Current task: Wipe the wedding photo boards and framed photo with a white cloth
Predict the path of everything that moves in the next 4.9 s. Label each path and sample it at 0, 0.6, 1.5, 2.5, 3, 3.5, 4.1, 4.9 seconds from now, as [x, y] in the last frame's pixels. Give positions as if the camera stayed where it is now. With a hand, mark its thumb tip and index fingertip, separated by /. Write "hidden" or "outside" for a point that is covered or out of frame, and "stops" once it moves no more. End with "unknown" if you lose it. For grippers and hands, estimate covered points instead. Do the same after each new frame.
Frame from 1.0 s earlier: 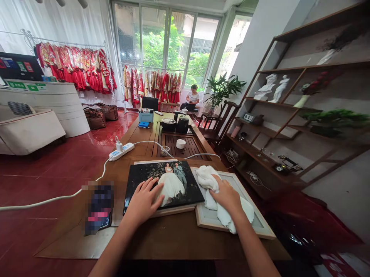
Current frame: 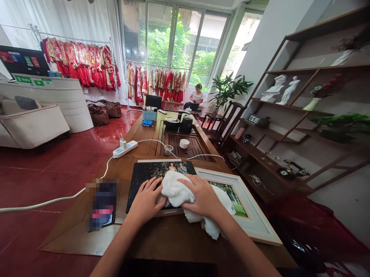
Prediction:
white cloth: [194, 199] [189, 177] [196, 186] [193, 199] [189, 178] [191, 196] [167, 203] [156, 197]
black wedding photo board: [162, 185] [165, 185] [165, 185] [163, 185] [165, 185] [163, 184] [170, 184] [169, 185]
left hand: [165, 197]/[169, 186] [166, 197]/[169, 185] [165, 197]/[169, 185] [165, 197]/[168, 185] [165, 197]/[169, 185] [165, 197]/[164, 182] [151, 183]/[151, 168] [162, 180]/[165, 160]
right hand: [184, 203]/[179, 181] [180, 171]/[176, 159] [190, 178]/[184, 166] [181, 193]/[177, 178] [177, 172]/[176, 161] [176, 196]/[172, 178] [173, 178]/[167, 169] [195, 189]/[193, 179]

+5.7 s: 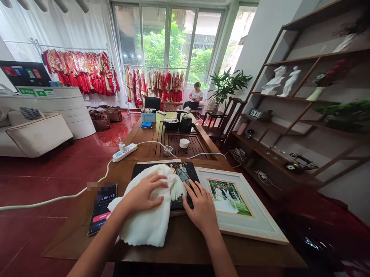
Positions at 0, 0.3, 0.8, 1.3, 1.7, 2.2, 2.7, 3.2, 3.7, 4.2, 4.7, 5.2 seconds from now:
white cloth: [146, 206] [140, 215] [140, 201] [151, 217] [150, 193] [140, 214] [160, 221] [157, 208] [149, 196] [160, 198] [139, 200] [157, 208]
left hand: [162, 198]/[170, 190] [153, 204]/[164, 197] [148, 184]/[153, 176] [165, 199]/[170, 189] [158, 175]/[159, 168] [143, 191]/[143, 183] [176, 205]/[179, 195] [169, 192]/[171, 184] [161, 180]/[163, 174] [174, 183]/[177, 177] [149, 182]/[152, 176] [176, 196]/[179, 186]

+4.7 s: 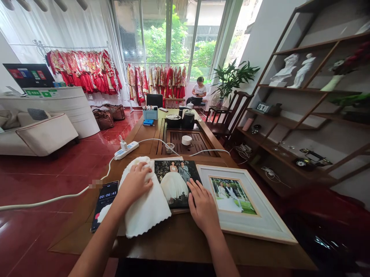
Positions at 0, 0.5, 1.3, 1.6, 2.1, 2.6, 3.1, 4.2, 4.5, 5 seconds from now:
white cloth: [140, 198] [158, 207] [143, 214] [158, 217] [146, 206] [159, 199] [149, 197] [142, 201] [150, 203] [154, 204]
left hand: [150, 180]/[153, 174] [178, 194]/[181, 184] [159, 197]/[163, 188] [180, 205]/[184, 195] [156, 188]/[157, 180] [177, 185]/[179, 177] [158, 180]/[159, 173] [153, 182]/[154, 175] [166, 186]/[168, 178] [167, 187]/[170, 179]

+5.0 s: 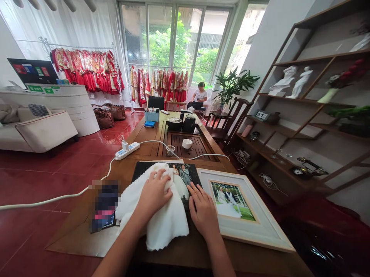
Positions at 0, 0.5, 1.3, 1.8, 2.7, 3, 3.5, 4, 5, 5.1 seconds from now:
white cloth: [154, 205] [139, 218] [147, 207] [160, 210] [161, 203] [159, 202] [153, 200] [158, 204] [159, 210] [158, 213]
left hand: [168, 189]/[171, 181] [154, 198]/[158, 189] [155, 187]/[156, 179] [180, 196]/[182, 186] [179, 188]/[180, 179] [175, 185]/[176, 177] [163, 181]/[164, 173] [173, 188]/[175, 179] [174, 193]/[180, 184] [170, 193]/[177, 185]

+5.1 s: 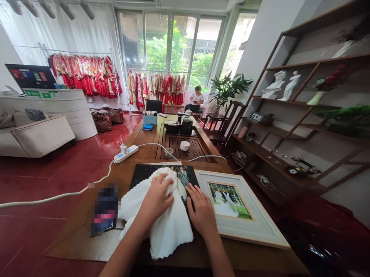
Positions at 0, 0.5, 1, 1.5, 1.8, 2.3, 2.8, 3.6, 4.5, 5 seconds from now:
white cloth: [157, 211] [153, 212] [166, 196] [257, 216] [261, 200] [269, 220] [278, 242] stops
black wedding photo board: [166, 189] [165, 191] [162, 193] [162, 193] [167, 190] [167, 188] [166, 188] [183, 184] [243, 202] [239, 202]
left hand: [169, 194]/[175, 186] [163, 193]/[169, 183] [190, 208]/[202, 190] [216, 246]/[235, 231] [142, 190]/[143, 183] [133, 188]/[132, 186] [134, 186]/[134, 187] [144, 176]/[144, 174] [175, 215]/[173, 190] [176, 220]/[176, 194]
right hand: [190, 200]/[185, 188] [190, 199]/[187, 188] [186, 224]/[199, 194] [244, 219]/[274, 202] [260, 179]/[265, 167] unknown

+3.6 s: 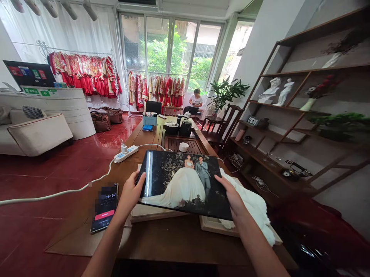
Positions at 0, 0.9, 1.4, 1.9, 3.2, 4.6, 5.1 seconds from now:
black wedding photo board: [183, 182] [238, 200] [234, 200] [233, 201] [231, 199] [227, 200] [227, 199]
left hand: [146, 174]/[146, 173] [174, 212]/[173, 189] [176, 217]/[176, 193] [176, 216]/[176, 194] unknown

